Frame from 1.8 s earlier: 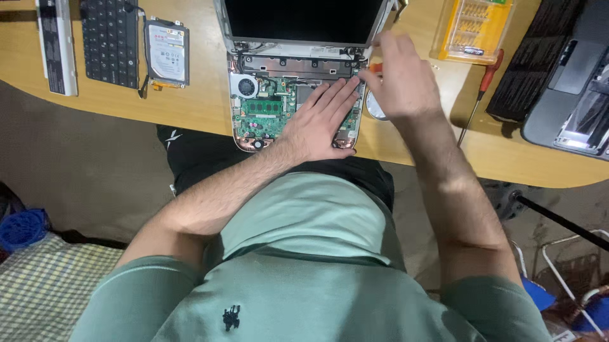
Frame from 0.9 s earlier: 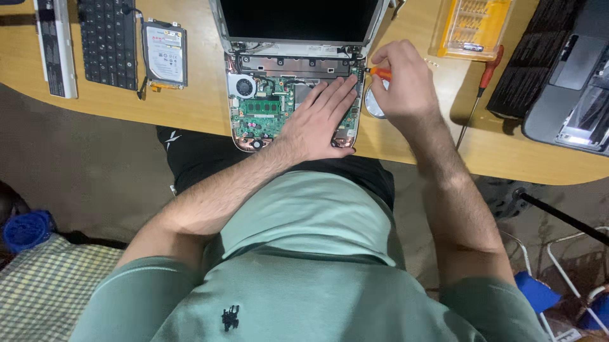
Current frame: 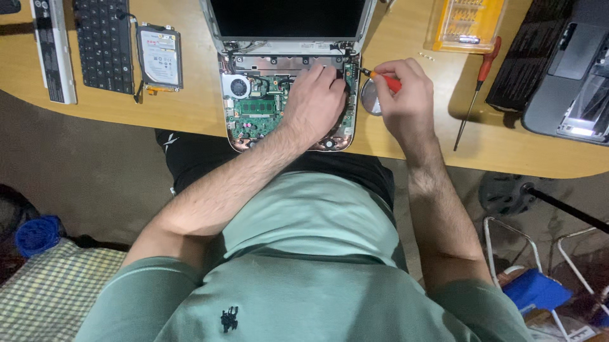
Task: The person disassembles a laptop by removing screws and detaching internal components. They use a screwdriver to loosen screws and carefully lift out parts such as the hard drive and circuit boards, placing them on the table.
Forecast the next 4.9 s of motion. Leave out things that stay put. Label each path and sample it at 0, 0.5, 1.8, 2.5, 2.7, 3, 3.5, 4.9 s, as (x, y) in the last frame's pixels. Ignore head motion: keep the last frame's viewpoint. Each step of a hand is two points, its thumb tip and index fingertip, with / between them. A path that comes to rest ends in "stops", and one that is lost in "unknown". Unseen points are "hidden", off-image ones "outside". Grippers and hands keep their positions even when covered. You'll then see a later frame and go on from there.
small orange-handled screwdriver: (383, 80) (380, 90) (390, 73) (375, 70) (379, 65) (384, 68) (387, 70) (424, 101)
left hand: (344, 91)/(336, 89) (348, 95)/(347, 82) (348, 93)/(348, 90) (348, 92)/(347, 89) (348, 93)/(347, 89) (345, 93)/(347, 88) (348, 92)/(348, 91) (382, 96)/(382, 95)
right hand: (379, 76)/(376, 73) (377, 87)/(375, 82) (384, 72)/(392, 61) (368, 71)/(373, 65) (374, 67)/(374, 56) (378, 72)/(381, 55) (383, 72)/(387, 57) (415, 98)/(437, 86)

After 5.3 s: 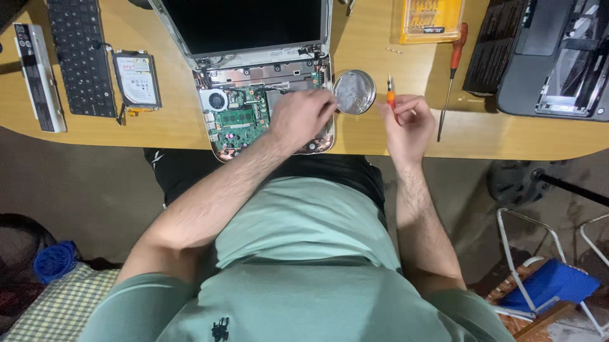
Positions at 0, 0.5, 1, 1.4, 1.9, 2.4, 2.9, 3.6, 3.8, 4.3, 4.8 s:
small orange-handled screwdriver: (391, 100) (392, 106) (375, 109) stops
L-shaped green circuit board: (319, 80) (319, 80) (319, 80) (319, 80) (326, 106) (316, 105) (300, 146) (294, 134) (295, 128) (160, 110) (167, 107)
left hand: (334, 108)/(333, 105) (296, 147)/(290, 130) (304, 137)/(301, 125) (304, 133)/(300, 123) (310, 140)/(307, 128) (292, 131)/(291, 122) (279, 134)/(278, 128) (277, 135)/(274, 129) (270, 133)/(269, 122) (153, 126)/(153, 123) (161, 122)/(135, 126)
right hand: (385, 105)/(396, 112) (390, 110)/(388, 108) (337, 140)/(339, 137) (341, 131)/(345, 119) (332, 128)/(334, 115) (315, 123)/(322, 117) (300, 137)/(300, 137) (293, 138)/(294, 129) (303, 138)/(306, 123) (301, 139)/(300, 122) (305, 137)/(304, 131)

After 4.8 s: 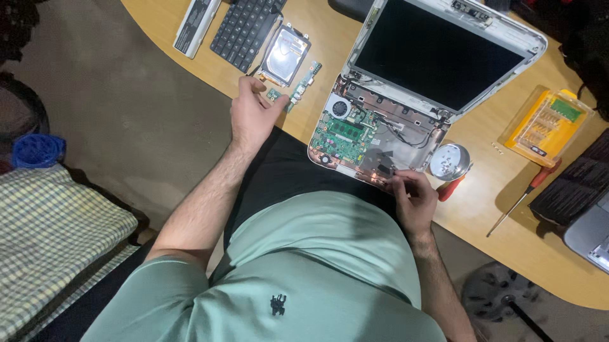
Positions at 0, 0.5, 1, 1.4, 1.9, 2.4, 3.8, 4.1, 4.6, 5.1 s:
small orange-handled screwdriver: (451, 186) (451, 186) (451, 186) (451, 186) (451, 186) (462, 179) (393, 138) (382, 137) stops
left hand: (285, 100)/(261, 90) (289, 104)/(265, 87) (289, 101)/(266, 83) (303, 110)/(297, 99) (318, 120)/(326, 103) (322, 113)/(337, 83) (346, 121)/(342, 117) (346, 121)/(345, 118) (347, 119)/(336, 88) (350, 122)/(339, 84)
right hand: (395, 177)/(398, 171) (392, 177)/(394, 173) (392, 182)/(393, 175) (394, 179)/(393, 174) (436, 189)/(438, 185) (455, 184)/(463, 187) (386, 132)/(389, 132) (365, 131)/(378, 129) stops

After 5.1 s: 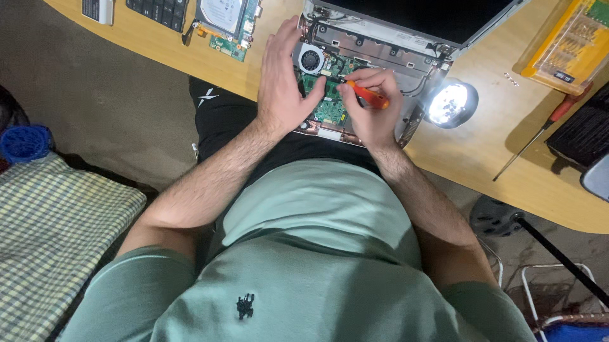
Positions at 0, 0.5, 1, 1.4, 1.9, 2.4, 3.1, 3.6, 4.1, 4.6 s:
small orange-handled screwdriver: (363, 91) (362, 93) (362, 95) (349, 89) (339, 88) (330, 90) (359, 96) (360, 97) (356, 102) (381, 118)
left hand: (323, 76)/(300, 29) (326, 75)/(300, 21) (325, 75)/(301, 22) (324, 77)/(303, 22) (325, 75)/(303, 21) (323, 82)/(304, 19) (324, 80)/(315, 61) (326, 82)/(319, 73) stops
right hand: (343, 85)/(358, 86) (343, 85)/(355, 91) (341, 86)/(355, 91) (331, 85)/(347, 83) (326, 88)/(338, 85) (320, 83)/(333, 79) (348, 92)/(359, 89) (356, 93)/(361, 91) (349, 99)/(358, 96) (367, 110)/(398, 106)

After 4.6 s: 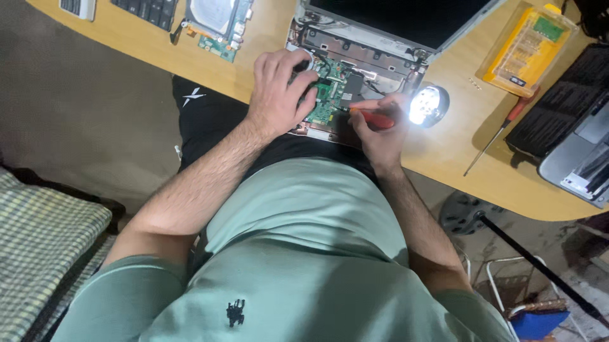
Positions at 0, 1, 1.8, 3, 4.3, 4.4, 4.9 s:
small orange-handled screwdriver: (369, 117) (409, 87) (368, 54) (369, 51) (368, 51) (369, 52) (375, 52)
left hand: (312, 88)/(312, 75) (336, 84)/(340, 76) (337, 85)/(341, 78) (344, 77)/(341, 72) stops
right hand: (354, 110)/(383, 106) (387, 86)/(414, 73) (350, 60)/(366, 54) (355, 56)/(363, 45) (355, 55)/(362, 48) (355, 55)/(362, 48) (355, 56)/(365, 54)

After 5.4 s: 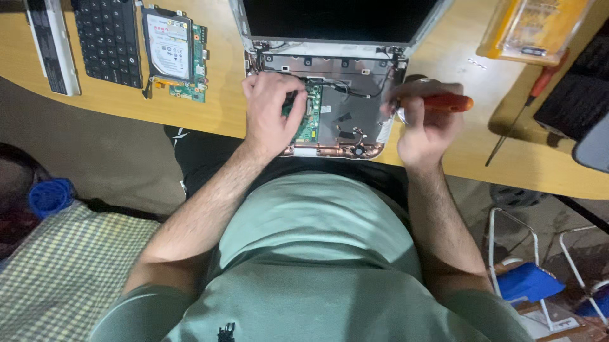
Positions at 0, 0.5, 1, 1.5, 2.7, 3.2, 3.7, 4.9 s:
small orange-handled screwdriver: (436, 104) (391, 136) (383, 138) (365, 142) (316, 91) (318, 100) (309, 98) (310, 98)
left hand: (304, 94)/(303, 91) (285, 93)/(286, 93) (267, 110)/(266, 108) (275, 94)/(272, 78) (277, 89)/(278, 81) (275, 89)/(277, 84) stops
right hand: (398, 95)/(403, 90) (377, 136)/(376, 137) (367, 138)/(368, 137) (345, 146)/(351, 141) (305, 91)/(315, 85) (307, 100)/(310, 89) (303, 93)/(302, 89) (302, 92)/(303, 91)

